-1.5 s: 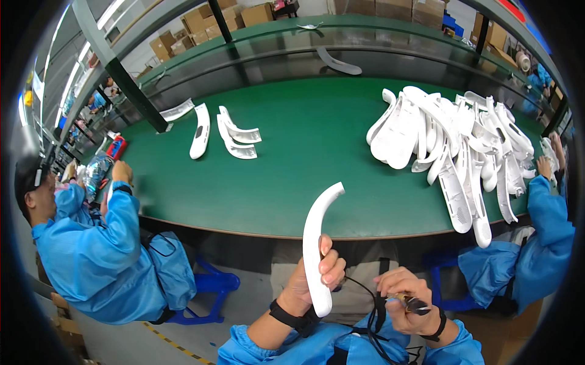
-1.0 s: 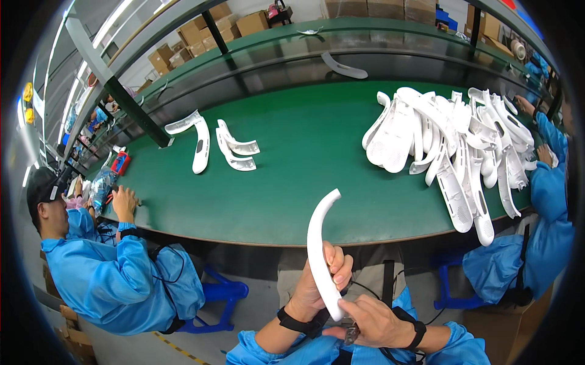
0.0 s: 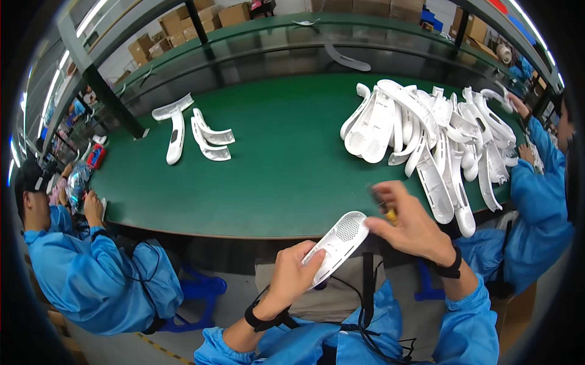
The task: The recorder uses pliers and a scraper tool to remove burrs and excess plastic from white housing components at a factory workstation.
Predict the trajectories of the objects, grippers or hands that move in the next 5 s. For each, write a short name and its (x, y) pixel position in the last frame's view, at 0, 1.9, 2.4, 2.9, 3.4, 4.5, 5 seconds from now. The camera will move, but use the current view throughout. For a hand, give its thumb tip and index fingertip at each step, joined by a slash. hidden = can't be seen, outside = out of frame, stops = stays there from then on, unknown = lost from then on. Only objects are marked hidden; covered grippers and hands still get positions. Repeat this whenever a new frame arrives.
white curved housing with speaker grille: (335, 248) (333, 238) stops
yellow-handled cutting pliers: (386, 208) (366, 257) (364, 240) (364, 230) (386, 245) (378, 256) (397, 281)
tape-wrapped scraper tool: hidden (332, 234) (334, 231) (326, 223) (341, 232) (345, 237) (349, 247)
left hand: (323, 253)/(322, 251) (326, 235)/(337, 242) (327, 234)/(335, 242) (327, 235)/(335, 244) (326, 235)/(330, 246) (327, 233)/(317, 238) unknown
right hand: (367, 223)/(375, 207) (343, 253)/(338, 240) (340, 243)/(337, 232) (333, 235)/(330, 223) (346, 240)/(345, 228) (355, 251)/(353, 239) (355, 261)/(356, 251)

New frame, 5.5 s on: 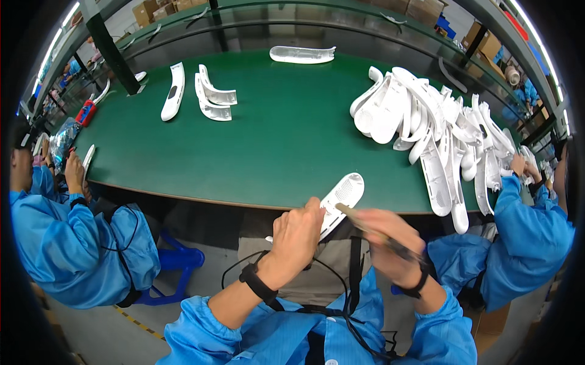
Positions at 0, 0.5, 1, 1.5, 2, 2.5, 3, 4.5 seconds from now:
white curved housing with speaker grille: (331, 210) (321, 262) (310, 263) (282, 259) (270, 210) (288, 204) (294, 205) hidden
yellow-handled cutting pliers: (402, 250) (434, 239) (382, 283) (380, 278) (329, 322) (363, 228) (329, 222) (331, 227)
tape-wrapped scraper tool: (356, 217) (384, 239) (371, 256) (355, 275) (318, 334) (336, 287) (357, 215) hidden
left hand: (323, 208)/(312, 212) (325, 257)/(331, 256) (308, 259)/(312, 261) (290, 252)/(275, 246) (278, 214)/(281, 208) (289, 213)/(290, 204) (298, 217)/(293, 215) unknown
right hand: (352, 226)/(353, 214) (417, 239)/(410, 231) (348, 286)/(345, 274) (352, 280)/(342, 261) (323, 326)/(310, 336) (364, 248)/(378, 217) (345, 243)/(351, 210) (349, 239)/(353, 209)

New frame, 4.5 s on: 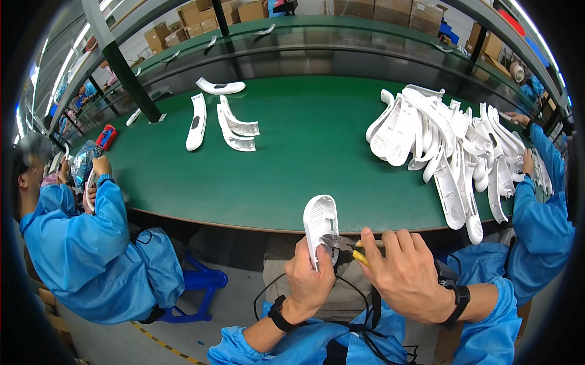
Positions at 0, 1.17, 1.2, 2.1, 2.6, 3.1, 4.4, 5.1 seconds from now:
white curved housing with speaker grille: hidden (324, 228) (325, 228) (335, 227) (325, 222) (327, 220) (315, 281) (339, 239)
yellow-handled cutting pliers: (352, 248) (355, 243) (355, 243) (361, 242) (353, 239) (352, 243) (411, 238) (435, 227)
tape-wrapped scraper tool: hidden hidden hidden hidden hidden hidden (392, 258) (407, 230)
right hand: (369, 259)/(372, 231) (382, 250)/(379, 230) (382, 250)/(380, 231) (368, 254)/(385, 247) (359, 250)/(375, 246) (353, 250)/(367, 260) (412, 249)/(388, 248) (419, 242)/(404, 218)

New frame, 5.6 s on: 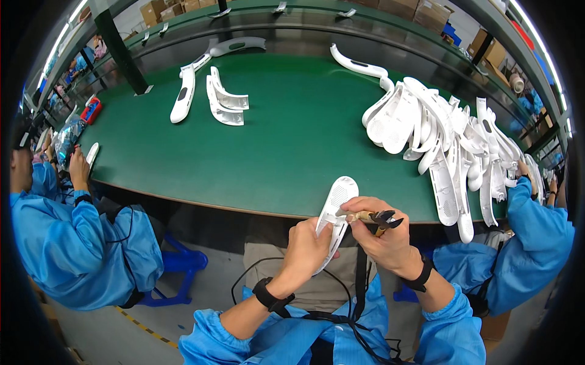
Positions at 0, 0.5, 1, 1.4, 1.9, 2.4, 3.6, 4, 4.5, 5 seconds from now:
white curved housing with speaker grille: (334, 221) (336, 217) (335, 218) (333, 221) (325, 234) (327, 261) (324, 42) (397, 39) stops
yellow-handled cutting pliers: (381, 220) (402, 242) (416, 244) (396, 234) (449, 238) (405, 245) (407, 191) (430, 212) (427, 211) (425, 209)
tape-wrapped scraper tool: (359, 216) (356, 216) (365, 213) (360, 221) (406, 235) (386, 287) hidden hidden hidden hidden
white curved housing with oval opening: (198, 62) (198, 62) (198, 62) (198, 62) (198, 62) (198, 62) (198, 62) (342, 16) (344, 33) (367, 29)
gray curved housing: (238, 45) (238, 45) (238, 45) (238, 45) (238, 45) (238, 45) (238, 45) (238, 45) (385, 4) (403, 37)
left hand: (331, 224)/(334, 230) (330, 223)/(333, 230) (331, 222)/(333, 229) (329, 225)/(331, 230) (325, 235)/(324, 224) (321, 257)/(335, 243) (302, 52)/(293, 58) (341, 42)/(327, 32) (328, 45)/(324, 42) (345, 50)/(332, 58)
right hand: (351, 222)/(351, 208) (353, 226)/(354, 213) (361, 225)/(363, 212) (348, 228)/(349, 214) (421, 231)/(421, 230) (400, 245)/(374, 250) (396, 197)/(402, 178) (401, 200)/(399, 185) (404, 195)/(400, 184) (403, 194)/(402, 186)

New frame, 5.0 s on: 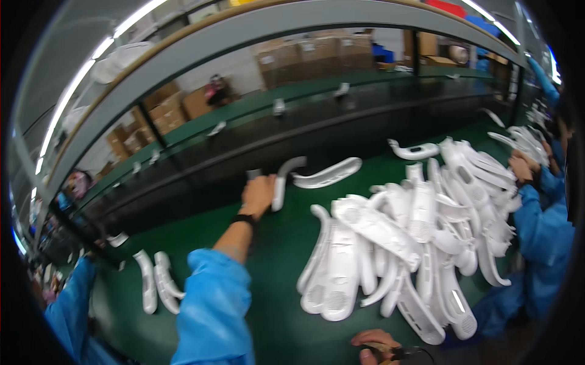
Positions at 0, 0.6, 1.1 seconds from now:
yellow-handled cutting pliers: (395, 352) (389, 345) (391, 334)
white curved housing with oval opening: (256, 184) (236, 191) outside
left hand: (274, 175)/(267, 187) (252, 200)/(232, 195) (232, 350)/(257, 334)
right hand: (364, 348)/(363, 338) (359, 345)/(356, 336) (367, 335)/(361, 333)

